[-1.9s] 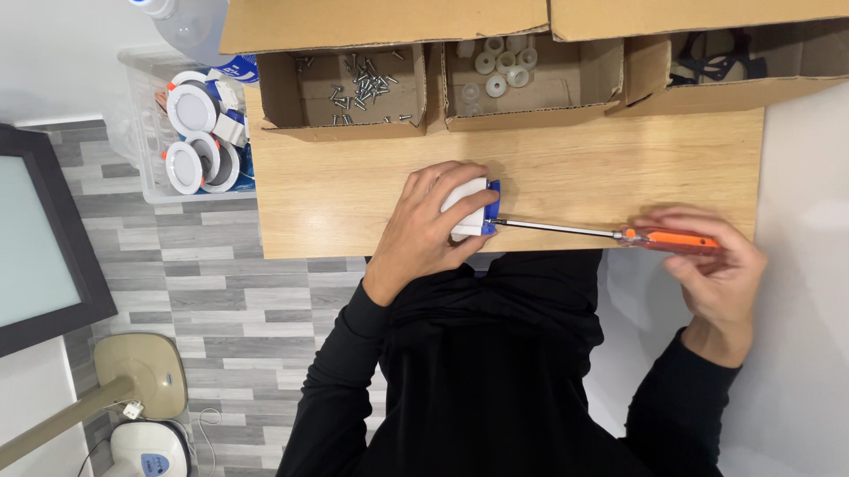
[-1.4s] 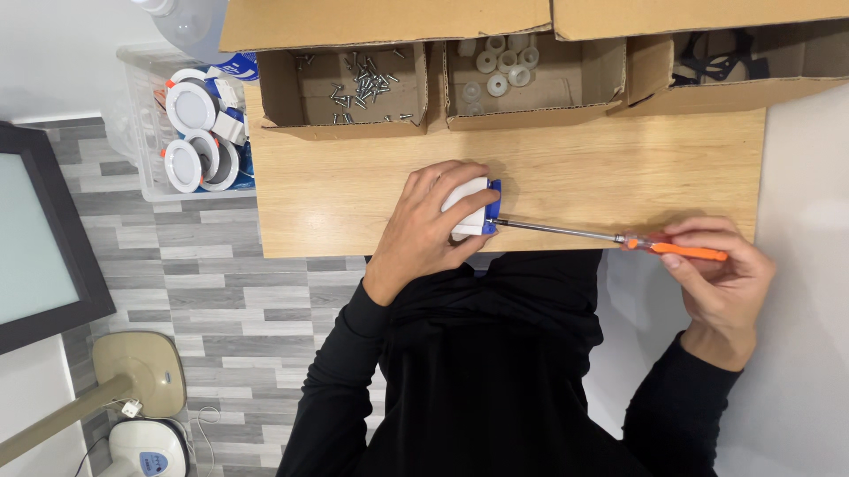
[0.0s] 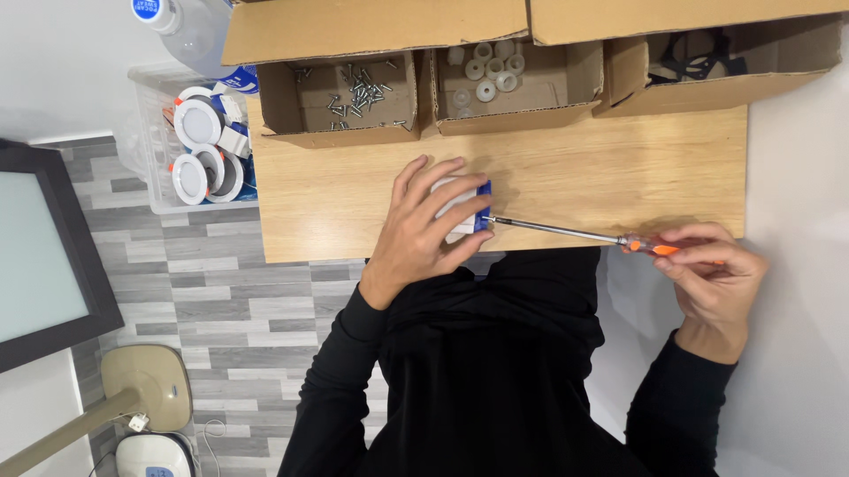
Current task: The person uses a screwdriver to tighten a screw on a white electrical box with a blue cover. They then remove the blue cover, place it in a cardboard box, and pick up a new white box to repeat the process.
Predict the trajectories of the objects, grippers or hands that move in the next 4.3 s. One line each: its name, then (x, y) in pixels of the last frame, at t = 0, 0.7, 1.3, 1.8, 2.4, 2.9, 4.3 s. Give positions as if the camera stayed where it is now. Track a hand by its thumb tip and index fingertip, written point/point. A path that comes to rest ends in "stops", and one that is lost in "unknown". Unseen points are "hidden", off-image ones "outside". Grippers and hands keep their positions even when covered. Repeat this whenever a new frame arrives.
orange-handled screwdriver: (626, 241) (631, 233) (628, 229) (632, 227) (638, 223) (638, 231) (621, 239)
small silver screw: (490, 219) (503, 205) (501, 201) hidden hidden hidden hidden
left hand: (494, 231)/(488, 202) (488, 219)/(478, 186) (503, 204)/(505, 192) (385, 102)/(378, 97) (492, 227)/(470, 179) (497, 234)/(478, 209) (491, 230)/(494, 214)
right hand: (656, 264)/(671, 259) (665, 256)/(684, 257) (661, 253)/(677, 255) (676, 250)/(692, 248) (705, 233)/(712, 222) (709, 240)/(710, 228) (680, 259)/(675, 232)

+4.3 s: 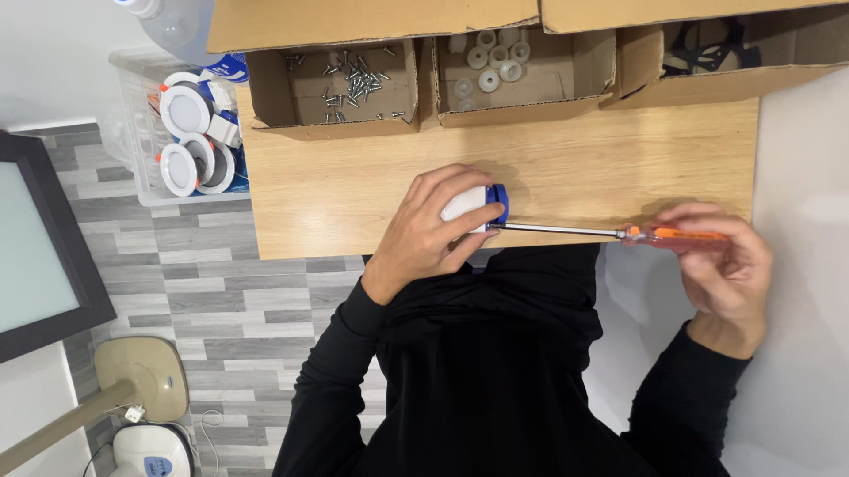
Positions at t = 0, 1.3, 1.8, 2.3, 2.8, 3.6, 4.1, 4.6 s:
right hand: (687, 256)/(682, 228) (661, 253)/(683, 236) (681, 225)/(670, 227) (681, 246)/(690, 213) (677, 243)/(698, 226) (670, 250)/(690, 239) (673, 245)/(683, 233) (669, 258)/(690, 250)

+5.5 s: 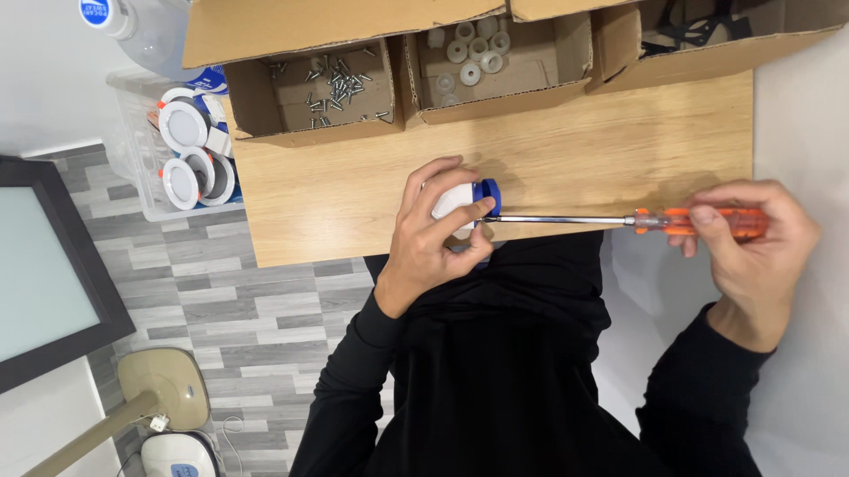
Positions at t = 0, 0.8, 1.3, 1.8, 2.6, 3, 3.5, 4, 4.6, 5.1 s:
orange-handled screwdriver: (637, 221) (634, 206) (644, 216) (673, 217) (653, 207) (640, 211) (634, 219) (626, 215) (626, 215) (631, 220)
left hand: (478, 217)/(490, 207) (480, 217)/(492, 207) (486, 215)/(489, 207) (445, 191)/(434, 192) (490, 226)/(464, 175) (496, 225)/(471, 197) (490, 221)/(481, 204) (488, 220)/(485, 205) stops
right hand: (695, 203)/(702, 200) (704, 177)/(702, 180) (703, 232)/(731, 213) (741, 233)/(771, 218) (738, 215)/(735, 199) (721, 217)/(718, 202) (711, 224)/(714, 209) (700, 222)/(706, 205) (701, 209)/(695, 201) (713, 229)/(714, 212)

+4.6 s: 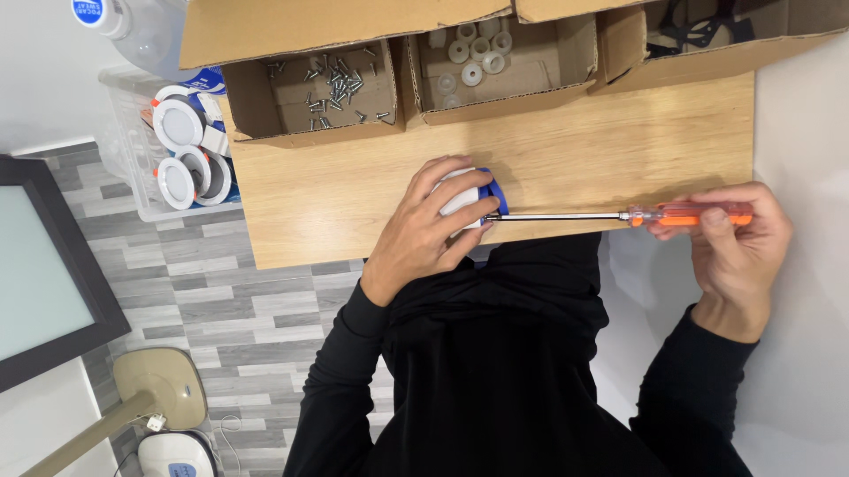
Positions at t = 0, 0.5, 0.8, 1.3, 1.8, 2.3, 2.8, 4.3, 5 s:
right hand: (707, 210)/(699, 202) (719, 231)/(719, 214) (727, 231)/(725, 211) (715, 219)/(713, 203) (713, 213)/(704, 201) (728, 233)/(721, 212) (716, 239)/(722, 221) (702, 221)/(701, 208) (692, 230)/(674, 209)

